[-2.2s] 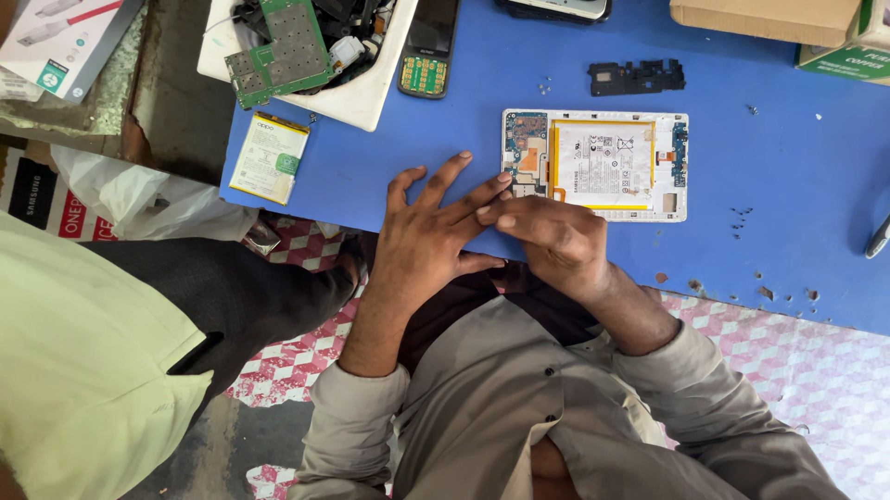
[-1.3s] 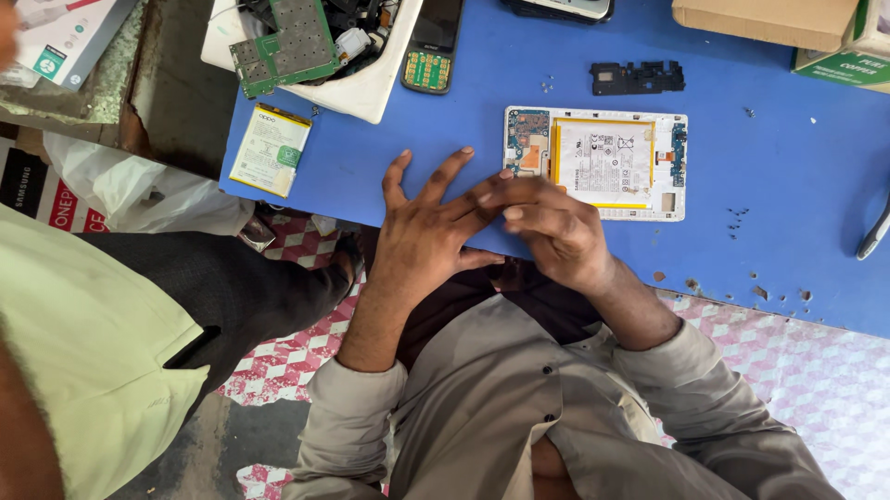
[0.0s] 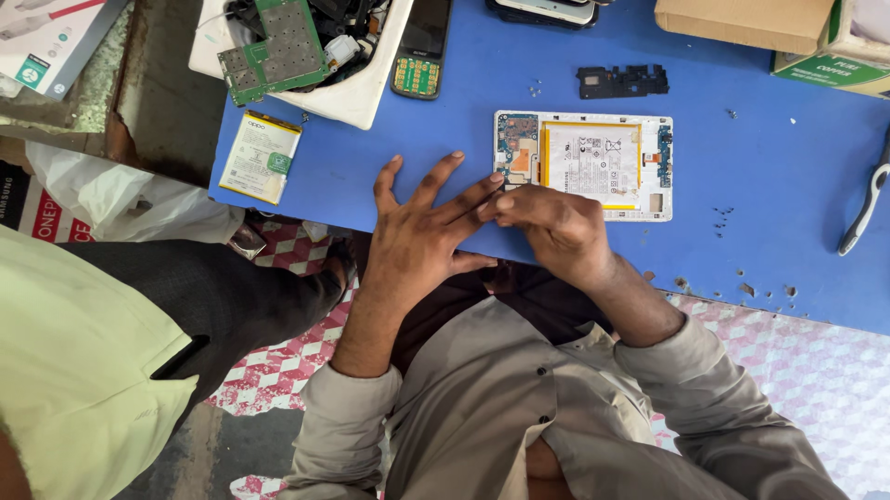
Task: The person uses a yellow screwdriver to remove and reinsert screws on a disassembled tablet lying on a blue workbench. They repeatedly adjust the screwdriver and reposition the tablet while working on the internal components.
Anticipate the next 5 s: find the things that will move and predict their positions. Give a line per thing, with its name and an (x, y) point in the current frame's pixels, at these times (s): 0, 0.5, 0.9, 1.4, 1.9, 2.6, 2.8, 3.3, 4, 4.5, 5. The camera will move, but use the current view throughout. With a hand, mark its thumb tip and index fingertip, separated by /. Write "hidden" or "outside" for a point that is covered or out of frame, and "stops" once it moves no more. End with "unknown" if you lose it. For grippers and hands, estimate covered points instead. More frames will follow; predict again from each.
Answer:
yellow precision screwdriver: hidden hidden hidden (514, 212) (558, 191) (619, 180) (621, 184) (624, 186) (624, 185) (623, 185) (636, 189)
left hand: (492, 265)/(498, 205) (493, 266)/(496, 208) (491, 266)/(498, 205) (493, 269)/(503, 202) (493, 270)/(500, 202) (502, 271)/(496, 220) (500, 272)/(495, 225) (502, 271)/(489, 227) (503, 273)/(492, 230) (503, 276)/(499, 224) (500, 276)/(494, 233)
right hand: (508, 210)/(508, 201) (498, 214)/(512, 201) (493, 229)/(512, 204) (513, 213)/(525, 194) (544, 193)/(579, 168) (600, 186)/(661, 148) (602, 191)/(661, 153) (603, 193)/(664, 154) (601, 192)/(660, 152) (604, 191)/(659, 152) (622, 187)/(684, 155)

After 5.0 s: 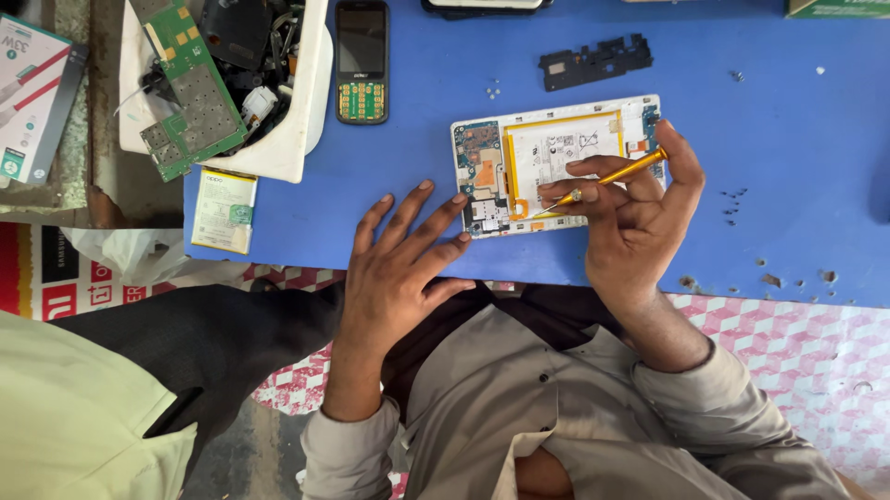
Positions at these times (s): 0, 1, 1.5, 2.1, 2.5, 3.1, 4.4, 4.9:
yellow precision screwdriver: (606, 182) (535, 195) (518, 207) (503, 215) (498, 214) (493, 221) (496, 221) hidden
left hand: (473, 290)/(460, 246) (474, 284)/(447, 191) stops
right hand: (592, 181)/(656, 138) (525, 201)/(559, 159) (507, 214)/(522, 179) (502, 214)/(509, 199) (489, 229)/(507, 205) (494, 223)/(502, 202) (493, 223)/(505, 198) (492, 232)/(499, 203)

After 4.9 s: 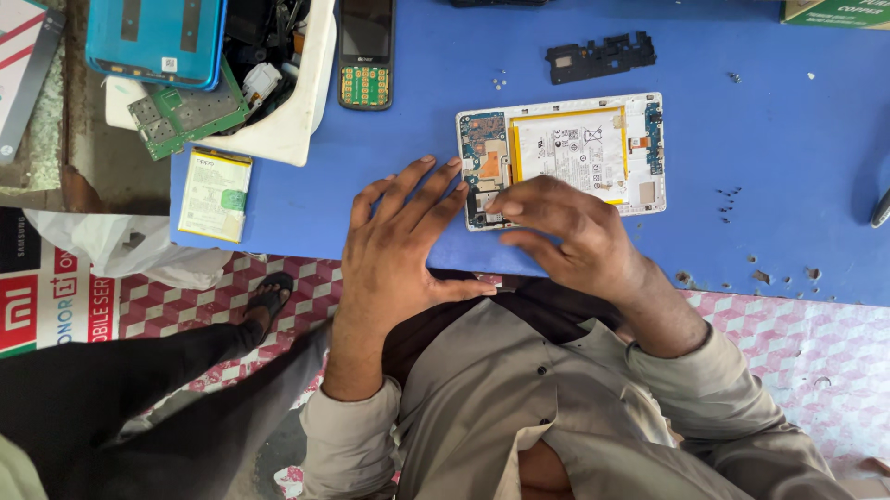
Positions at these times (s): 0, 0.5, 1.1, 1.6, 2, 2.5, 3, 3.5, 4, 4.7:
yellow precision screwdriver: hidden hidden (524, 214) (517, 219) (523, 217) (525, 214) (552, 204) (584, 196) (753, 232) outside
left hand: (498, 286)/(458, 191) (508, 265)/(461, 181) (498, 247)/(465, 177) (491, 241)/(464, 179) (490, 242)/(463, 180) (491, 239)/(464, 178) (492, 239)/(470, 186) (532, 226)/(516, 209) (562, 218)/(565, 206) (751, 211)/(762, 201)
right hand: (507, 230)/(520, 201) (502, 233)/(515, 204) (508, 242)/(535, 207) (509, 233)/(534, 202) (519, 223)/(533, 198) (519, 222)/(539, 196) (537, 208)/(585, 170) (561, 208)/(637, 161) (703, 234)/(825, 225) (882, 200)/outside

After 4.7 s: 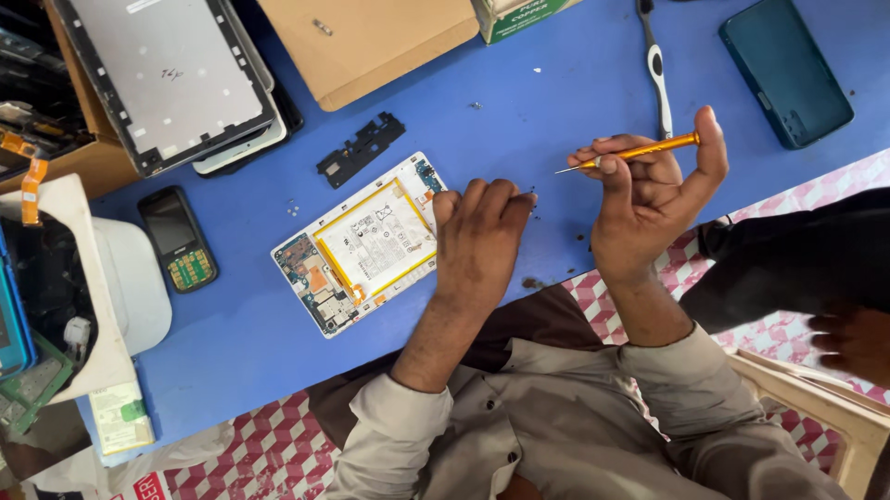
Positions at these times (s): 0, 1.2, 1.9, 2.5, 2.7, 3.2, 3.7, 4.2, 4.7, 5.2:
yellow precision screwdriver: (633, 153) (335, 317) (314, 336) (289, 361) (283, 367) (291, 378) (286, 372) (285, 361) (279, 359) (301, 349)
left hand: (525, 211)/(529, 197) (349, 369)/(264, 309) (339, 362)/(270, 311) (334, 360)/(265, 315) stops
right hand: (610, 153)/(698, 120) (347, 322)/(326, 295) (336, 333)/(281, 324) (314, 355)/(245, 367) (309, 359)/(240, 374) (315, 349)/(262, 382) (309, 360)/(256, 376) (313, 361)/(258, 363) (301, 370)/(254, 362) (320, 342)/(276, 343)

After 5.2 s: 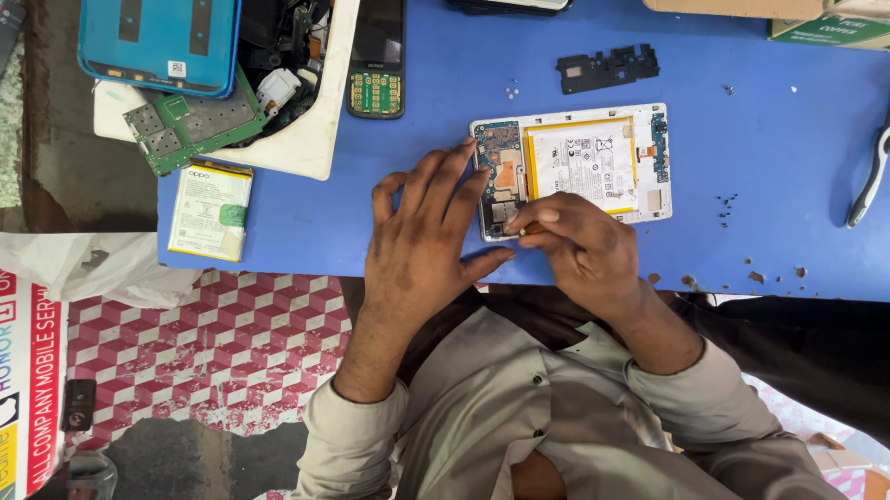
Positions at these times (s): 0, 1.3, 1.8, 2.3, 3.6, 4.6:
opened white tablet: (572, 171) (567, 168) (563, 162) (552, 172) stops
yellow precision screwdriver: (531, 228) (530, 224) (552, 203) (576, 186) (578, 185) (595, 190)
left hand: (507, 260)/(478, 175) (504, 250)/(475, 189) (495, 244)/(478, 210) (516, 239)/(507, 218) (734, 218)/(736, 222) (764, 373)/(773, 359)
right hand: (527, 232)/(543, 207) (521, 238)/(547, 204) (539, 214)/(587, 160) (552, 207)/(620, 138) (552, 208)/(592, 143) (576, 208)/(616, 143)

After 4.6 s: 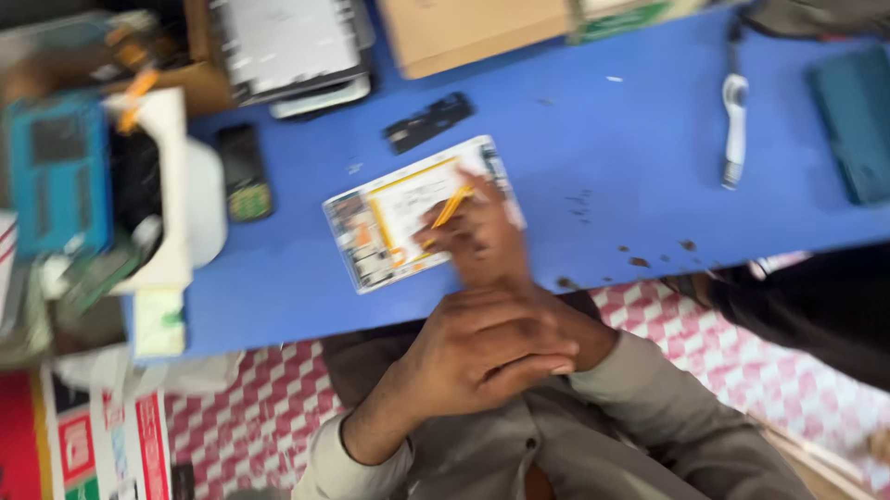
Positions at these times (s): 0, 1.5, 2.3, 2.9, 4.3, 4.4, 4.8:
yellow precision screwdriver: (448, 211) (360, 228) (340, 246) (338, 250) (333, 248) (337, 239) (343, 243)
left hand: (550, 345)/(554, 330) (363, 313)/(309, 221) (365, 296)/(294, 204) (363, 294)/(296, 206) (361, 292)/(309, 215) (361, 292)/(312, 218) (361, 289)/(317, 221)
right hand: (432, 231)/(454, 167) (362, 241)/(357, 188) (351, 253)/(327, 223) (349, 255)/(322, 241) (348, 262)/(314, 229) (348, 255)/(321, 218) (355, 251)/(327, 225)

